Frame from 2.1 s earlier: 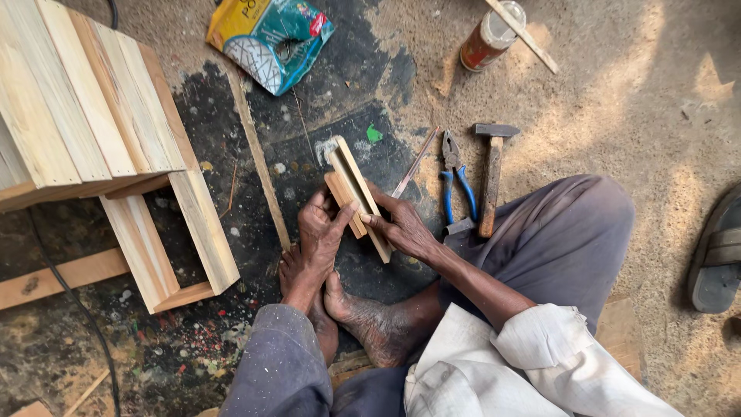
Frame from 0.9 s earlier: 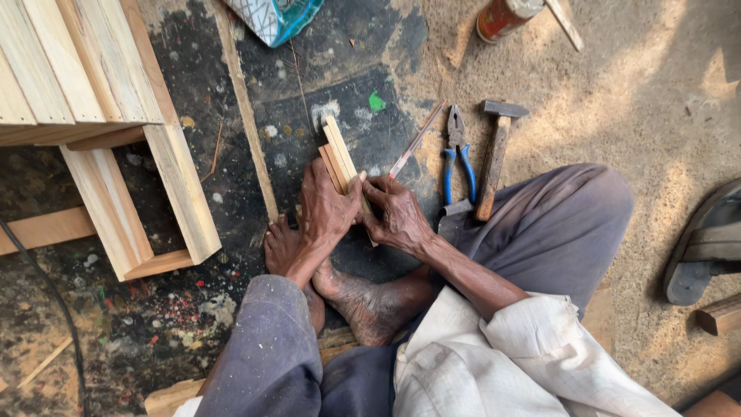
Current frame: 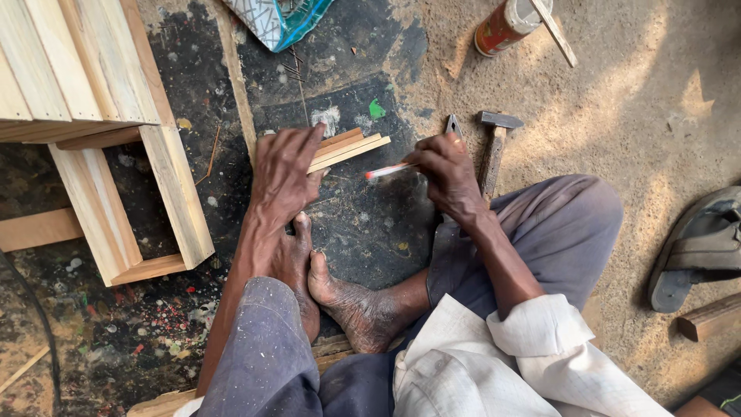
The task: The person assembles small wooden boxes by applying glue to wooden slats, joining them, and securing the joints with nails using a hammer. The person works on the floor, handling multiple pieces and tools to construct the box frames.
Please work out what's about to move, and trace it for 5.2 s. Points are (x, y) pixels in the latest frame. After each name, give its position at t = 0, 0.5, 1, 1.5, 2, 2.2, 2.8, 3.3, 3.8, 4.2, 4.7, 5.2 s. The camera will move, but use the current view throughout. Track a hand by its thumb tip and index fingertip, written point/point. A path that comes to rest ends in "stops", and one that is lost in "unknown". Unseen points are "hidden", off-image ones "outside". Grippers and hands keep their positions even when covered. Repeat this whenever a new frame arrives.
pen with red cap: (399, 168) (412, 126) (430, 116) (415, 123) (412, 124) (410, 125) (414, 123) (434, 120) (502, 118) (473, 123) (455, 124) (462, 136)
left hand: (315, 168)/(315, 129) (292, 198)/(239, 169) (206, 200)/(117, 194) (196, 205)/(174, 205) (199, 202)/(178, 204) (196, 202)/(179, 202) (146, 171)/(66, 184) (168, 177)/(84, 188) (331, 218)/(296, 219) (327, 221)/(293, 220) (322, 217)/(288, 219) (327, 219)/(298, 221)
right hand: (416, 162)/(406, 158) (410, 145)/(409, 144) (421, 138)/(423, 134) (412, 142)/(411, 135) (409, 144)/(408, 136) (407, 143)/(406, 136) (414, 139)/(413, 136) (434, 140)/(431, 135) (491, 145)/(488, 138) (463, 148)/(460, 142) (450, 148)/(446, 142) (457, 150)/(455, 146)

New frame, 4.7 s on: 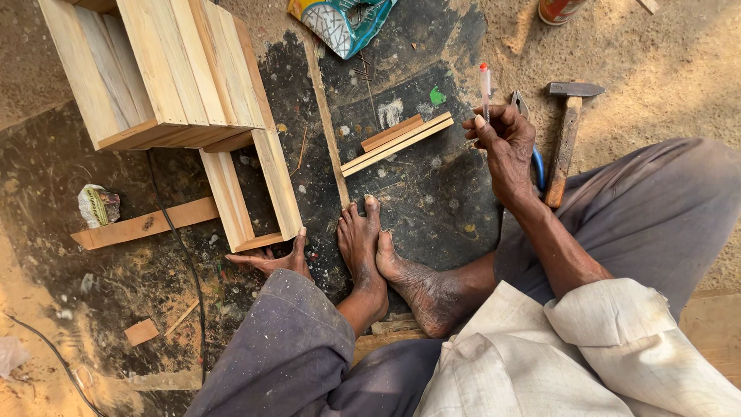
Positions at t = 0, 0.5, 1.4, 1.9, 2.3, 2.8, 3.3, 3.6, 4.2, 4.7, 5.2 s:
long pale wooden slat: (398, 147) (398, 147) (399, 140) (404, 140) (405, 139) (408, 137) (408, 136) (408, 137) (408, 136) (407, 137) (359, 108)
long pale wooden slat: (396, 140) (396, 140) (399, 134) (403, 136) (404, 134) (407, 133) (407, 133) (406, 132) (406, 131) (405, 132) (357, 103)
short brown wooden piece: (394, 136) (394, 136) (394, 136) (394, 136) (394, 136) (394, 136) (394, 136) (394, 136) (394, 136) (400, 125) (356, 95)
short brown wooden piece: (391, 130) (391, 130) (391, 130) (391, 130) (391, 130) (391, 130) (391, 130) (391, 130) (391, 130) (398, 120) (354, 91)
pen with red cap: (485, 95) (484, 108) (447, 120) (441, 123) (447, 125) (451, 128) (447, 132) (453, 131) (459, 136) (546, 124) (443, 182)
left hand: (373, 198)/(349, 203) (376, 198)/(358, 205) (394, 143)/(355, 100) (396, 147)/(359, 101) (395, 147)/(362, 103) (392, 146)/(364, 104) (391, 144)/(363, 102) (393, 145)/(365, 104) (392, 145)/(365, 105) (391, 145)/(375, 118) (354, 111)/(340, 79)
right hand: (480, 119)/(478, 115) (485, 118)/(483, 116) (391, 118)/(388, 112) (398, 122)/(394, 116) (393, 124)/(392, 120) (403, 123)/(397, 118) (398, 131)/(392, 124) (404, 128)/(400, 123) (411, 133)/(403, 127) (460, 118)/(460, 115) (448, 178)/(448, 173)

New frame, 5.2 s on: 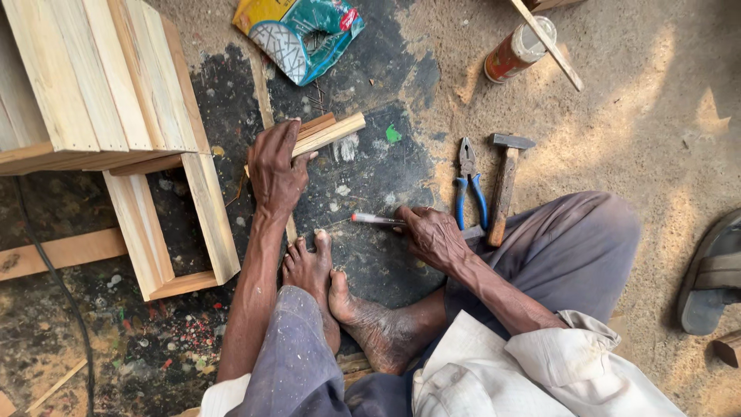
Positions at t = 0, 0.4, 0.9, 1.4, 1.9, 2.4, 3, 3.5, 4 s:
long pale wooden slat: (309, 144) (314, 153) (336, 170) stops
yellow and teal nail packet: (298, 29) (298, 29) (298, 29) (298, 29) (293, 7) outside outside outside (280, 16)
left hand: (311, 152)/(299, 120) (311, 166)/(329, 152) (323, 140)/(332, 123) (316, 91)/(316, 81) (308, 37)/(318, 16) (306, 46)/(313, 7) (304, 20)/(310, 10) (307, 18)/(309, 7) (294, 19)/(304, 7)
right hand: (406, 227)/(405, 222) (430, 198)/(434, 183) (500, 162)/(509, 147) (506, 139)/(514, 123) (503, 131)/(511, 115) stops

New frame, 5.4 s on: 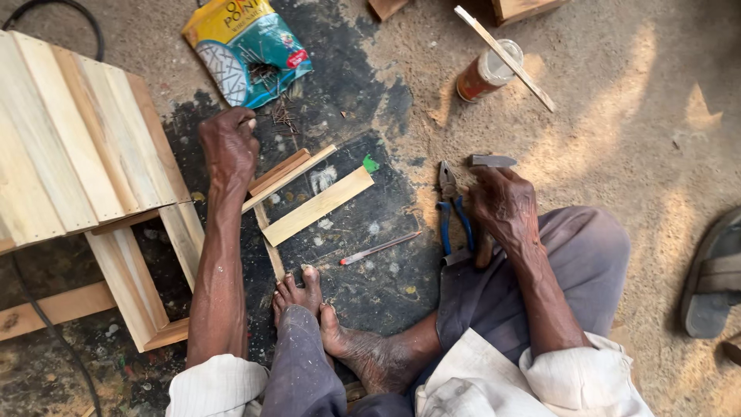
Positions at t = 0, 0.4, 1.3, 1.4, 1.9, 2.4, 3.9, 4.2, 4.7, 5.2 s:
hammer with wooden handle: (489, 207) (489, 207) (489, 207) (489, 207) (494, 207) (421, 199) (410, 197) (407, 200) (407, 202) (427, 183)
left hand: (244, 122)/(252, 112) (266, 118)/(269, 103) (313, 173)/(313, 166) (347, 186)/(350, 180) (359, 186)/(356, 180) (359, 184)/(351, 171) (363, 181)/(355, 164) (359, 181)/(353, 164) (360, 183)/(353, 165) (373, 177)/(377, 167)
right hand: (475, 186)/(474, 167) (465, 188)/(474, 172) (473, 241)/(483, 215) (464, 250)/(471, 222) (479, 222)/(504, 187) (416, 223)/(421, 186) (408, 217)/(402, 194) (410, 220)/(402, 196) (412, 218)/(401, 195) (424, 207)/(433, 173)

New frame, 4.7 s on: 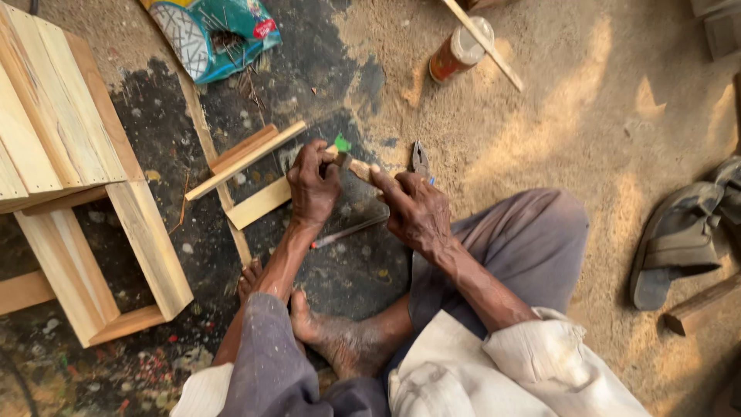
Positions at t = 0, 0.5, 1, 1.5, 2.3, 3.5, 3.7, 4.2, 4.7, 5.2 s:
long pale wooden slat: (284, 190) (299, 178) (309, 178) stops
hammer with wooden handle: (380, 182) (403, 159) (370, 202) (359, 214) (338, 241) (336, 233) (330, 233) (289, 222) stops
left hand: (332, 162)/(325, 142) (345, 155)/(350, 145) (232, 99)/(240, 87) (225, 106)/(234, 99) (245, 210)/(246, 202) (257, 208)/(254, 206) (258, 210)/(251, 204) (257, 211)/(239, 198) (256, 211)/(239, 201) (260, 208)/(238, 194)
right hand: (386, 195)/(374, 169) (398, 183)/(407, 146) (373, 219)/(367, 192) (369, 228)/(353, 200) (341, 259)/(335, 225) (341, 253)/(337, 219) (341, 251)/(331, 215) (310, 234)/(283, 218) (317, 234)/(282, 219) (307, 237)/(283, 221)

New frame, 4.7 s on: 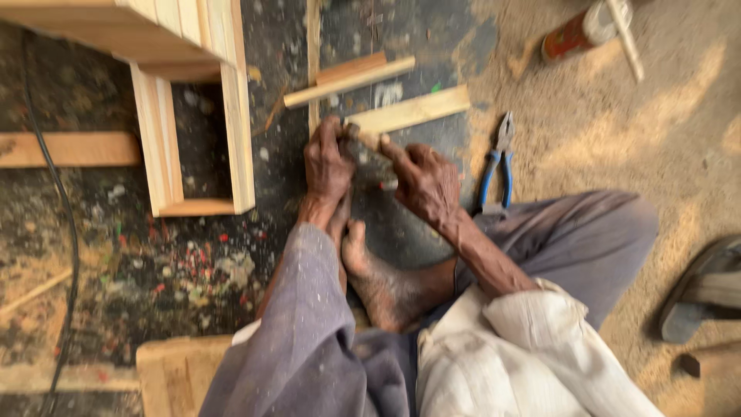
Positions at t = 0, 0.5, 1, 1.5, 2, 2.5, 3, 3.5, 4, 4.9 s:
short brown wooden piece: (352, 72) (352, 72) (352, 72) (352, 72) (352, 72) (352, 72) (352, 72) (355, 73) (377, 78) (377, 78)
short brown wooden piece: (350, 65) (350, 65) (350, 65) (350, 65) (350, 65) (352, 70) (349, 72) (347, 68) (339, 55) (379, 128)
hammer with wooden handle: (387, 147) (386, 150) (383, 150) (448, 171) (475, 174) stops
thin wooden glue stick: (623, 31) (623, 31) (623, 31) (623, 31) (623, 31) (622, 21) (690, 27) (683, 61) (687, 50) (693, 38)
left hand: (347, 135)/(338, 118) (349, 135)/(336, 112) (349, 132)/(337, 112) (345, 131)/(339, 120) (344, 80)/(343, 60) (358, 75)/(355, 67) (358, 70)/(351, 70) (345, 75)/(341, 69) (355, 68)/(343, 36) (402, 145)/(391, 113)
right hand: (403, 169)/(385, 141) (395, 168)/(386, 142) (400, 167)/(385, 140) (446, 188)/(452, 152) (560, 121)/(589, 97) (632, 60)/(640, 46) (707, 82)/(699, 88) (703, 89)/(704, 87) (684, 42)/(680, 51) (720, 37)/(712, 46)

